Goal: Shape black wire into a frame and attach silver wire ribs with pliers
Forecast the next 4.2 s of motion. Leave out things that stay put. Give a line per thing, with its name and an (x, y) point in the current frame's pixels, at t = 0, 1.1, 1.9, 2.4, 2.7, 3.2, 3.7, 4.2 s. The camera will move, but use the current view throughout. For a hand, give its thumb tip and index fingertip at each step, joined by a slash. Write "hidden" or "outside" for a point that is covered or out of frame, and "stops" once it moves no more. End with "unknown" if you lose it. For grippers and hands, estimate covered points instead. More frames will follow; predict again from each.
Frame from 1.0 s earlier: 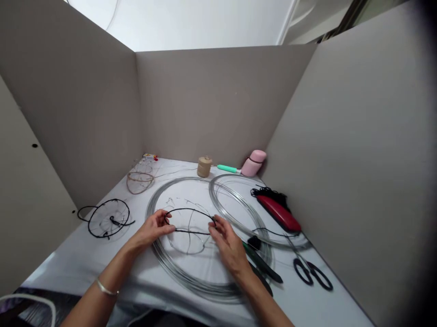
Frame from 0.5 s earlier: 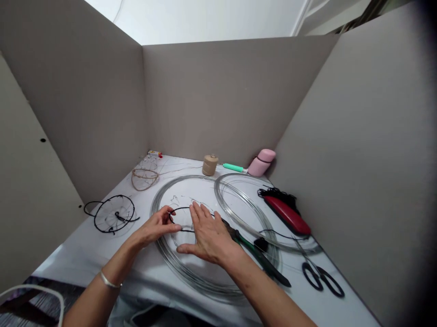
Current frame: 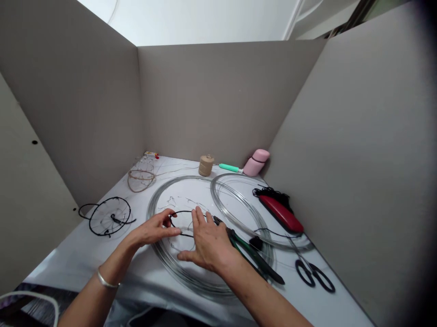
left hand: (181, 231)/(179, 220) (175, 226)/(174, 218) (175, 229)/(171, 220) (175, 229)/(171, 219) (176, 231)/(173, 220) (172, 237)/(171, 221) (170, 233)/(165, 220) (174, 234)/(167, 225)
right hand: (178, 257)/(192, 209) (220, 214)/(203, 227) (214, 222)/(210, 237) (213, 222)/(212, 240) (219, 222)/(209, 234) (215, 230)/(209, 241) (210, 225)/(207, 238) (219, 219)/(208, 236)

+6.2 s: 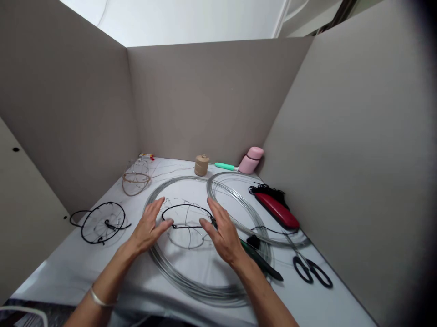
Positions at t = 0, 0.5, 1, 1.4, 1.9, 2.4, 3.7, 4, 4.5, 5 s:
black oval wire frame with silver ribs: (188, 223) (194, 222) (184, 221) (184, 221) (185, 227) (185, 258) (176, 288) (198, 222) (190, 221) (185, 228)
left hand: (171, 218)/(166, 198) (205, 235)/(204, 209) (150, 213)/(154, 212) (163, 216)/(167, 212) (169, 224)/(169, 222) (181, 216)/(190, 214) (183, 232)/(200, 232) (175, 198)/(180, 195) (169, 215)/(173, 212) (150, 230)/(154, 213)
right hand: (203, 217)/(206, 198) (201, 218)/(203, 204) (226, 232)/(225, 222) (180, 215)/(174, 212) (171, 214)/(160, 211) (186, 218)/(175, 213) (205, 252)/(190, 248) (231, 218)/(229, 199) (212, 213)/(209, 216) (213, 219)/(207, 217)

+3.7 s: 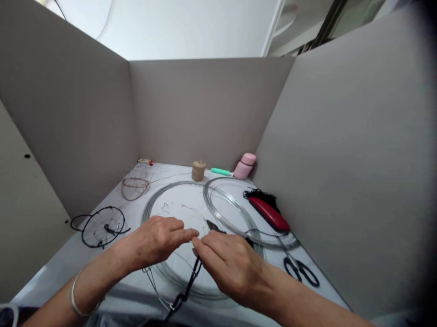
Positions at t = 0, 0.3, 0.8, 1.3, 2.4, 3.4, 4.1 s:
black oval wire frame with silver ribs: (176, 282) (195, 224) (187, 223) (183, 230) stops
left hand: (182, 232)/(197, 232) (175, 201)/(179, 199) (168, 217)/(172, 215) (150, 233)/(154, 216) (168, 228)/(163, 215) (172, 232)/(178, 228) (171, 236)/(178, 229)
right hand: (202, 249)/(188, 245) (225, 219)/(224, 202) (208, 216)/(206, 219) (210, 221)/(203, 220) (201, 224)/(202, 220) (191, 241)/(187, 238) (205, 238)/(200, 237)

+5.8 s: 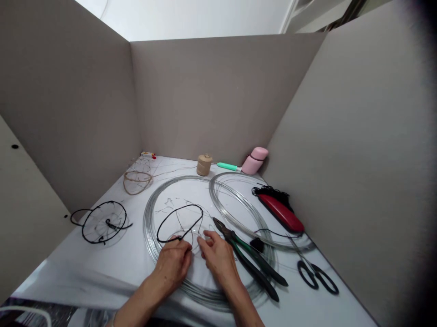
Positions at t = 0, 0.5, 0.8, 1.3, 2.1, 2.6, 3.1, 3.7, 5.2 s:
black oval wire frame with silver ribs: (181, 228) (179, 229) (181, 230) (185, 230) (187, 234) (190, 234) (194, 234) stops
left hand: (186, 251)/(191, 253) (184, 249)/(189, 253) (185, 250)/(192, 252) (150, 225)/(157, 222) (184, 230)/(186, 230) (174, 260)/(178, 228) (188, 263)/(183, 232) (188, 260)/(183, 234) (169, 231)/(175, 232)
right hand: (200, 236)/(199, 232) (198, 239)/(197, 232) (197, 234)/(199, 233) (204, 237)/(201, 241) (205, 237)/(203, 241) (210, 238)/(207, 242) (212, 239)/(208, 243) (211, 238)/(207, 243) (194, 255)/(199, 204)

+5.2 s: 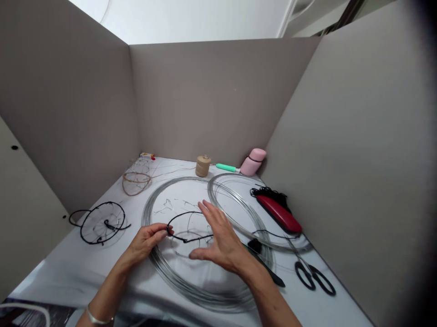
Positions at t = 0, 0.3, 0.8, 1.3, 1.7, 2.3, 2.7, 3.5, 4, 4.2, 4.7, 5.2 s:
black oval wire frame with silver ribs: (192, 232) (185, 234) (190, 233) (189, 233) (187, 236) (188, 238) (186, 238) (185, 240) (194, 252) (196, 245) (200, 255) (199, 250)
left hand: (167, 231)/(173, 232) (167, 229)/(172, 233) (165, 229)/(171, 235) (162, 227)/(169, 235) (162, 225)/(165, 235) (164, 228)/(162, 237) (163, 223)/(162, 235) (172, 223)/(174, 230) (189, 241)/(193, 240) (185, 247)/(183, 247) (190, 260)/(176, 267) (187, 262)/(180, 274)
right hand: (192, 255)/(196, 204) (170, 251)/(170, 220) (218, 215)/(222, 207) (217, 218)/(205, 225) (214, 225)/(212, 233) (213, 229)/(213, 239) (213, 229)/(210, 238) (178, 225)/(168, 219) (201, 239)/(199, 234) (205, 237)/(208, 232) (199, 244)/(216, 245) (202, 253)/(221, 253)

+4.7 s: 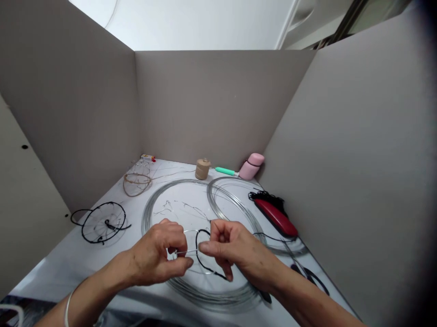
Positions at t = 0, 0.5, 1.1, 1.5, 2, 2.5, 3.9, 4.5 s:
black oval wire frame with silver ribs: (200, 254) (199, 249) (195, 258) (176, 230) (177, 222) (179, 225) (183, 230) (183, 232)
left hand: (190, 259)/(177, 265) (187, 260)/(182, 271) (180, 238)/(161, 243) (144, 209)/(138, 220) (152, 209)/(149, 217) (160, 209)/(160, 207) (173, 236)/(179, 226) (175, 230)/(177, 226)
right hand: (200, 243)/(215, 245) (202, 252)/(220, 252) (213, 216)/(205, 223) (217, 228)/(205, 230) (208, 242)/(197, 242) (194, 246)/(188, 245) (196, 243)/(197, 238) (194, 220)/(192, 229)

